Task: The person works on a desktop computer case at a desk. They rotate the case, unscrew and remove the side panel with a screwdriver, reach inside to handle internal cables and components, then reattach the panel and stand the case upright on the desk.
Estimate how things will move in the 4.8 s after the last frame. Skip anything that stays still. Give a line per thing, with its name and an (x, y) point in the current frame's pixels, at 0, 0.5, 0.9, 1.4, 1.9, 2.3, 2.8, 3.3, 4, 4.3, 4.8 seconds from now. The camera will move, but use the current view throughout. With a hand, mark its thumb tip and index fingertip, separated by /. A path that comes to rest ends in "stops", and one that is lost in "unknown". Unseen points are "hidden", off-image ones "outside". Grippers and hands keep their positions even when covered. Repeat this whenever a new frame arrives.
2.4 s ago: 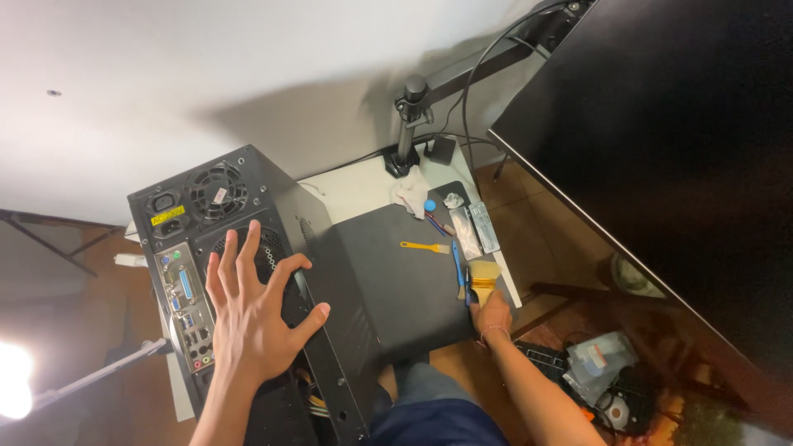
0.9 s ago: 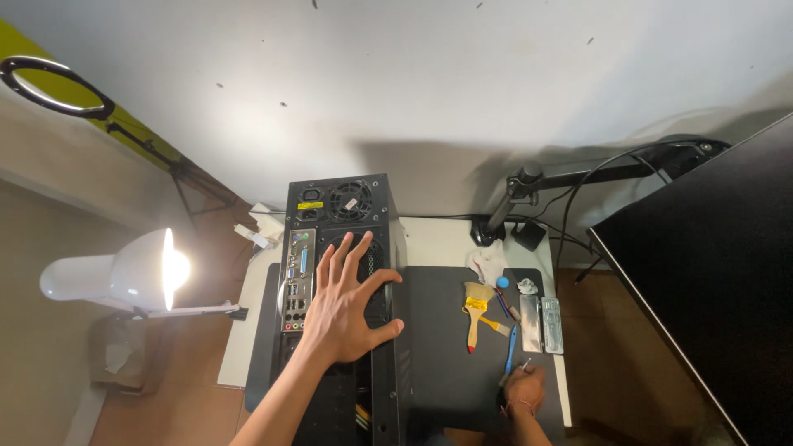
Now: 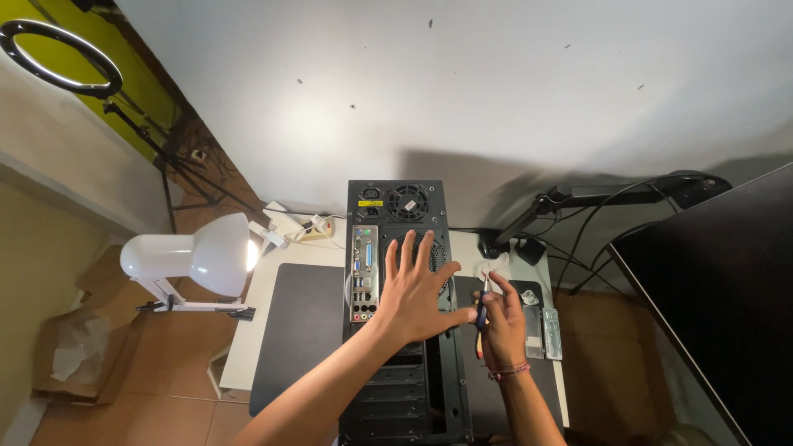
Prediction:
black desktop computer case: (403, 316) (406, 304) (408, 296) (405, 297) (406, 298) (405, 298) (405, 301) (408, 294) (404, 277) (402, 273) (406, 268)
blue-handled screwdriver: (482, 310) (488, 302) (508, 270) (498, 196) (482, 195) (479, 194) (462, 193) (466, 192) (462, 198) (452, 199) (460, 196)
left hand: (471, 319)/(456, 262) (472, 293)/(461, 272) (466, 289)/(454, 279) (461, 278)/(456, 271) (461, 282)/(456, 270) (461, 282)/(457, 268) (459, 285)/(458, 268) (462, 273)/(459, 267) (462, 277)/(456, 272) (460, 276)/(454, 272) (464, 281)/(460, 273)
right hand: (487, 296)/(490, 275) (494, 290)/(490, 282) (501, 264)/(496, 256) (495, 189)/(487, 190) (472, 189)/(473, 192) (467, 189)/(469, 193) (448, 192)/(456, 195) (442, 196)/(466, 199) (445, 199)/(464, 193) (447, 200)/(458, 198) (444, 197)/(459, 199)

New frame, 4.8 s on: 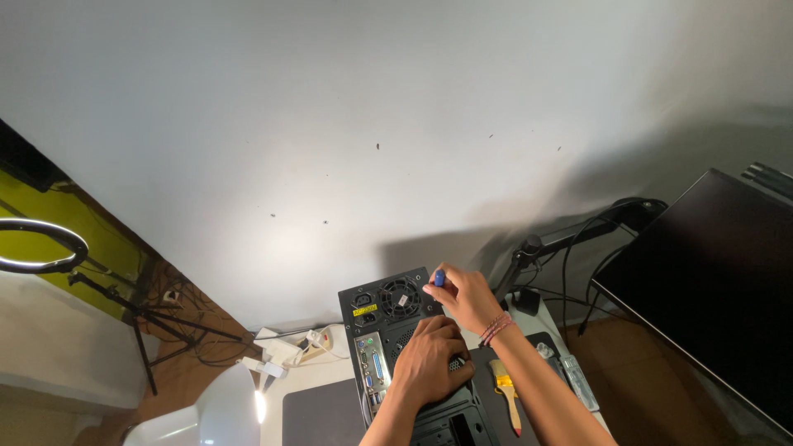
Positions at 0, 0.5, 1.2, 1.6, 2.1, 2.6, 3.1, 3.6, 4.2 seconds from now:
black desktop computer case: (409, 369) (408, 357) (408, 353) (410, 369) (417, 394) (416, 398) stops
left hand: (469, 367)/(462, 359) (469, 370)/(460, 356) (467, 366)/(459, 354) (468, 363)/(462, 349) (469, 367)/(457, 357) (459, 352)/(433, 308) (460, 352)/(435, 291) stops
right hand: (425, 288)/(439, 286) (422, 281)/(441, 289) (430, 278)/(436, 252) (437, 274)/(429, 255) (428, 281)/(428, 266) (430, 276)/(426, 265) (425, 277)/(429, 270) (433, 282)/(430, 267) (414, 277)/(439, 284)

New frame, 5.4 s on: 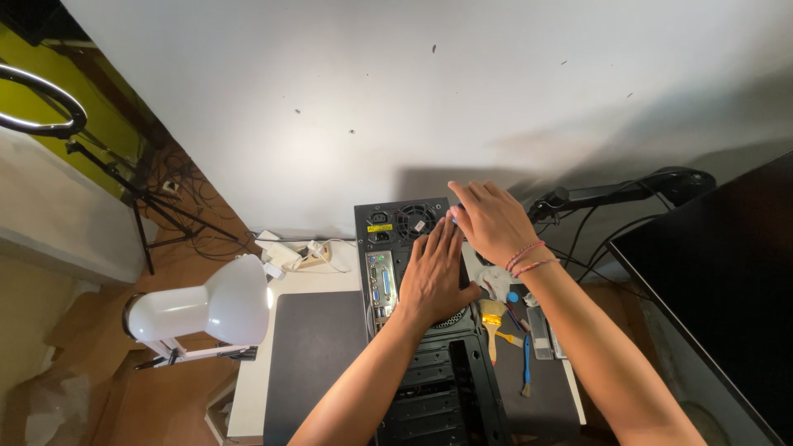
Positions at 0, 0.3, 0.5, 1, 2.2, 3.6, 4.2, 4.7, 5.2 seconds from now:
left hand: (477, 288)/(456, 225) (477, 285)/(462, 226) (476, 286)/(466, 240) stops
right hand: (455, 208)/(458, 195) (461, 213)/(460, 203) (459, 216)/(468, 212) (458, 217)/(467, 212) (452, 225)/(465, 219) (448, 227)/(463, 219) (454, 223)/(466, 214) (445, 224)/(454, 214) (452, 220)/(460, 214)

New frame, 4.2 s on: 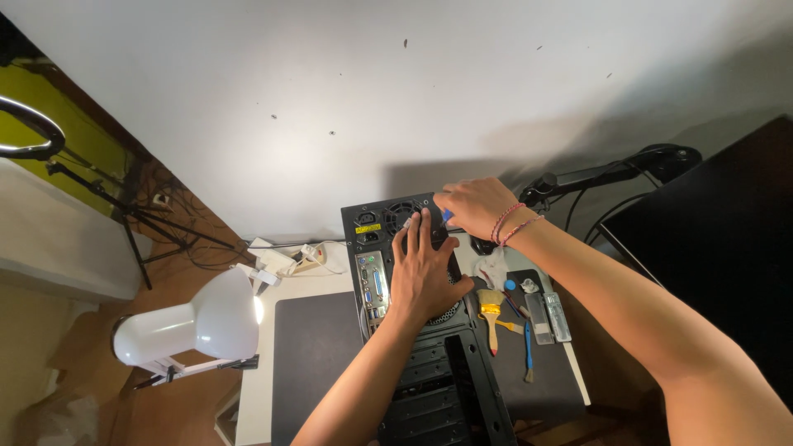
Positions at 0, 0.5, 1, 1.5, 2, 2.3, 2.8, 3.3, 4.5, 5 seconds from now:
blue-handled screwdriver: (447, 216) (439, 219) (447, 215) (446, 206) (446, 214) (450, 222) (445, 204) (451, 214) (468, 220) (478, 269)
right hand: (443, 221)/(455, 211) (435, 222)/(442, 212) (441, 218)/(448, 211) (427, 207)/(409, 204) (456, 172)/(452, 208) (469, 183)/(452, 211) (437, 205)/(431, 201) (439, 222)/(453, 215) (454, 221)/(465, 220) (483, 261)/(475, 267)

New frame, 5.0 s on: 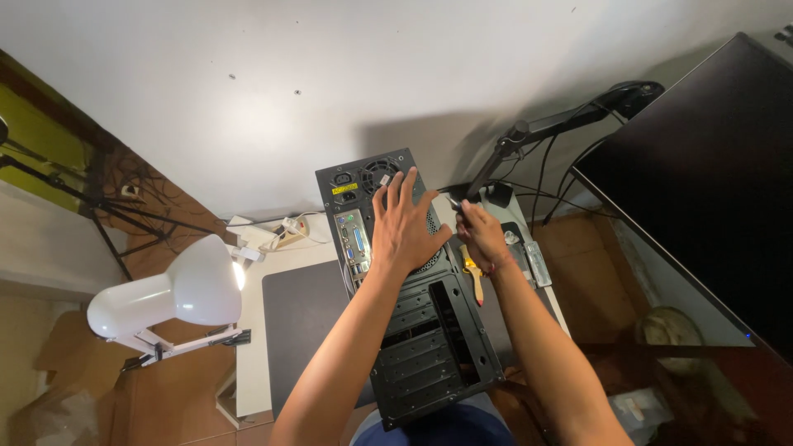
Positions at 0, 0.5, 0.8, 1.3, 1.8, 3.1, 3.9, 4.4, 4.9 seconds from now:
blue-handled screwdriver: (461, 213) (481, 317) (484, 339) (484, 329) (477, 321) hidden hidden hidden hidden
left hand: (446, 227)/(433, 192) (449, 228)/(440, 195) (447, 229)/(440, 200) (446, 228)/(437, 200) (425, 228)/(413, 201) (387, 332)/(358, 281) (383, 326)/(347, 269) (393, 328)/(346, 279) (394, 326)/(333, 292)
right hand: (466, 204)/(458, 212) (478, 315)/(478, 310) (482, 331)/(480, 328) (486, 320)/(492, 318) (477, 310)/(474, 300) (451, 263)/(443, 222) (454, 253)/(434, 234) (456, 248)/(429, 235) (445, 235)/(423, 236)

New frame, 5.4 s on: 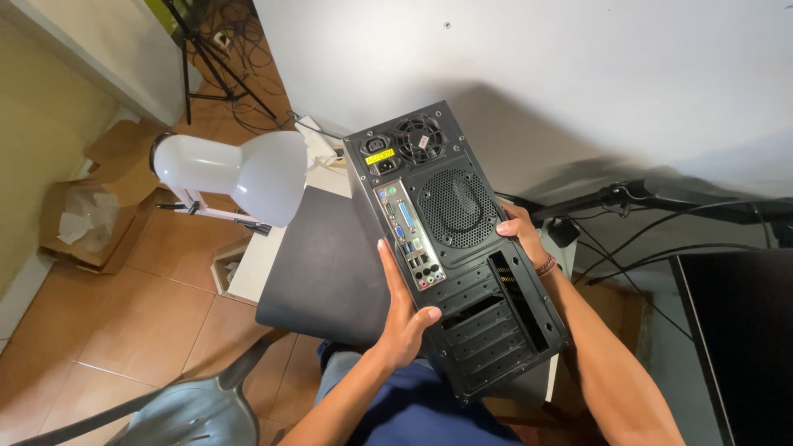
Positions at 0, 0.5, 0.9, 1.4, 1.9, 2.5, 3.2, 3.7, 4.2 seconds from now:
black desktop computer case: (452, 248) (456, 243) (456, 239) (482, 243) (485, 240) (482, 247) (486, 244) (477, 241) (473, 239)
blue-handled screwdriver: hidden hidden hidden (565, 266) (588, 302) (597, 311) (622, 307) (616, 297) (600, 294)
left hand: (436, 307)/(377, 244) (445, 298)/(387, 238) (444, 297)/(389, 232) (516, 285)/(544, 225) (562, 319)/(570, 284) (568, 323)/(566, 282) (564, 319)/(569, 281) (557, 320)/(556, 280) (556, 319)/(554, 279)
right hand: (504, 224)/(475, 203) (507, 224)/(483, 196) (504, 216)/(490, 195) (568, 259)/(549, 228) (582, 300)/(569, 285) (603, 313)/(607, 282) (612, 301)/(610, 287) (609, 290)/(596, 287) (586, 286)/(581, 286)

